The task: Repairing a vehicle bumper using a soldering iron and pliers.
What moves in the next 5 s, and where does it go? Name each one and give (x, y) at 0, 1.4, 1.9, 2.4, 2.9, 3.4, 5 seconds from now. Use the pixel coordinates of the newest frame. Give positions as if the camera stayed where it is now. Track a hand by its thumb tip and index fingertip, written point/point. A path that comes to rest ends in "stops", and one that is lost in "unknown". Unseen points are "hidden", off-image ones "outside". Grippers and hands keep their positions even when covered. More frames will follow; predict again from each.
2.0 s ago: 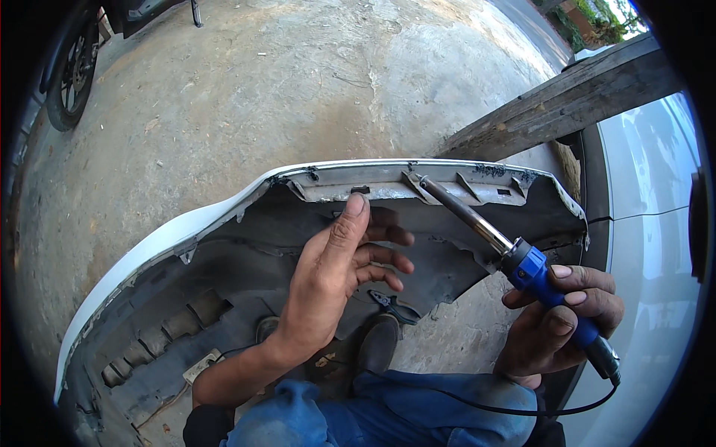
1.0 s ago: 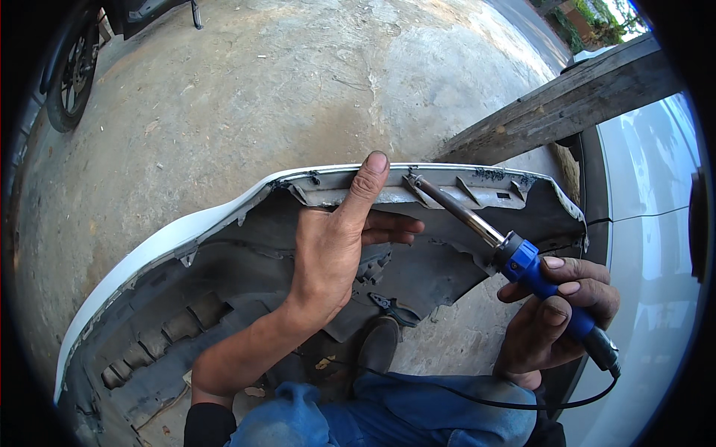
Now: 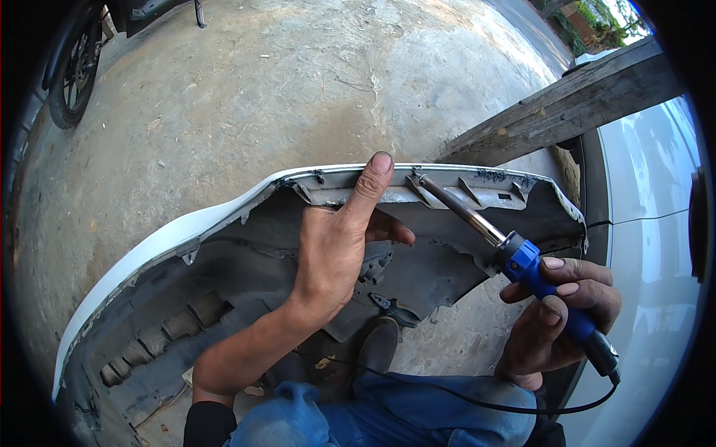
blue soldering iron: (519, 258) (509, 268) (509, 268) (508, 266) (526, 261) (528, 238) (525, 246)
left hand: (382, 160)/(397, 186) (382, 161)/(391, 195) (381, 161)/(389, 199) (382, 160)/(391, 195) (384, 159)/(393, 198) (381, 159)/(388, 190) (379, 164)/(384, 188)
right hand: (538, 304)/(571, 284) (515, 328)/(551, 301) (518, 327)/(552, 300) (512, 329)/(549, 300) (558, 305)/(574, 283) (577, 259)/(573, 246) (570, 273)/(572, 256)

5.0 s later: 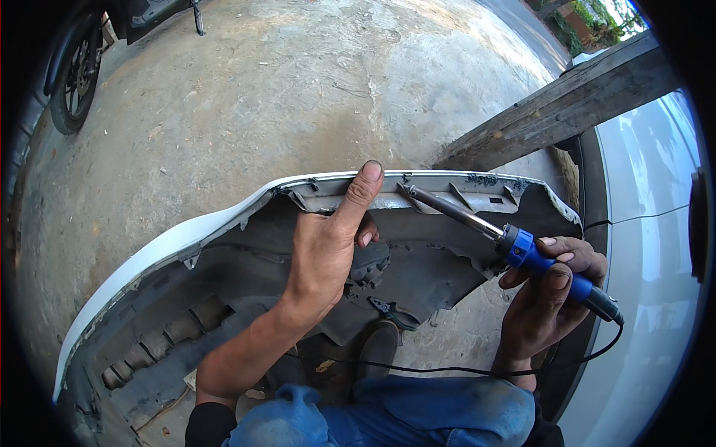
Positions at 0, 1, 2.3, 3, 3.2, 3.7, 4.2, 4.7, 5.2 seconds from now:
blue soldering iron: (517, 247) (521, 246) (518, 249) (511, 259) (511, 259) (509, 262) (508, 264) stops
right hand: (561, 273)/(565, 256) (566, 278)/(571, 257) (561, 278)/(569, 257) (539, 301)/(561, 275) (538, 300)/(559, 276) (533, 304)/(559, 278) (524, 304)/(556, 284) (518, 305)/(552, 287) (511, 305)/(545, 290)

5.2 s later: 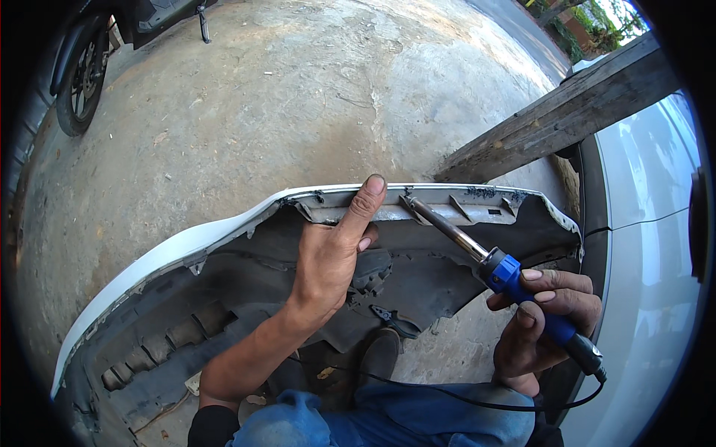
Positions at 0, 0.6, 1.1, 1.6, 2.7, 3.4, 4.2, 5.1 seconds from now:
blue soldering iron: (501, 273) (498, 274) (495, 278) (498, 274) (505, 265) stops
right hand: (508, 311)/(541, 296) (515, 317)/(539, 294) (495, 320)/(536, 301) (501, 322)/(556, 287) (533, 311)/(557, 278) (531, 296)/(564, 276) (538, 285)/(564, 274) (531, 288)/(559, 281)

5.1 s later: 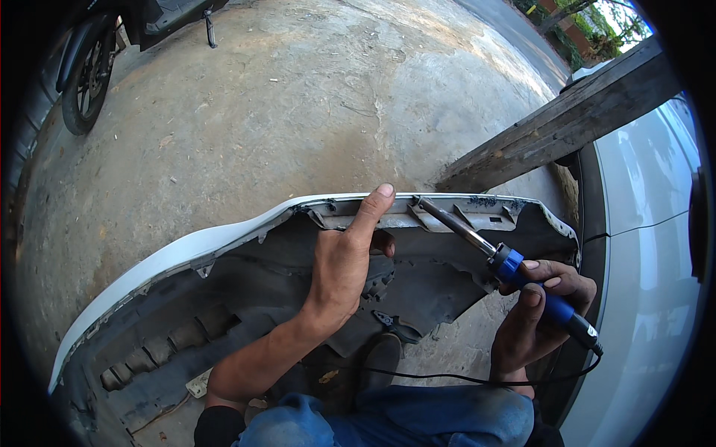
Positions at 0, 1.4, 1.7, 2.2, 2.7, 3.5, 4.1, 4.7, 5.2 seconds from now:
right hand: (530, 289)/(557, 282) (528, 289)/(554, 283) (535, 291)/(558, 284) (537, 281)/(554, 273) (544, 280)/(559, 272) (541, 282)/(557, 273) (544, 273)/(555, 265) stops

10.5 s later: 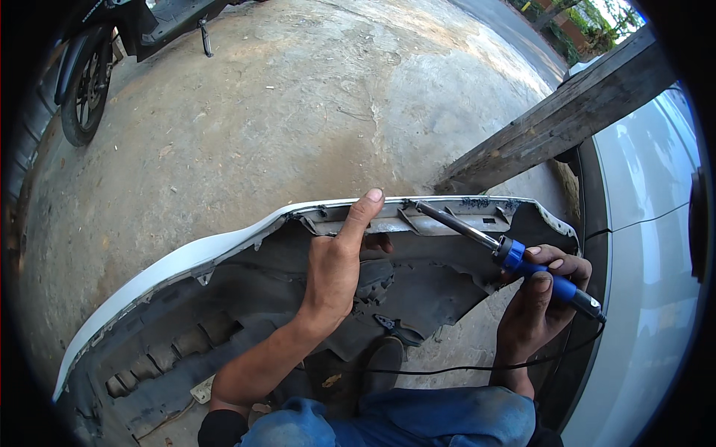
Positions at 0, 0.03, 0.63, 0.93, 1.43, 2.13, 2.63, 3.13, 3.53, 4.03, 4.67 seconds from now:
blue soldering iron: (510, 254) (511, 254) (560, 271) (539, 310) (488, 353) (461, 364) (454, 361) (452, 358) (452, 358) hidden hidden
left hand: (373, 195)/(387, 211) (374, 194)/(388, 211) (357, 255)/(366, 258) (358, 219)/(376, 172) (361, 200)/(400, 168) (338, 204)/(400, 193) (303, 143)/(319, 105) (182, 278)/(204, 258) (217, 419)/(195, 366) (304, 423)/(226, 378) (303, 410)/(236, 362)
right hand: (542, 276)/(559, 264) (544, 277)/(560, 265) (585, 294)/(583, 280) (549, 325)/(549, 312) (491, 362)/(487, 360) (465, 371)/(460, 369) (459, 373)/(449, 368) (410, 396)/(408, 400) (455, 394)/(448, 394) (477, 383)/(489, 349) (460, 358)/(474, 329)

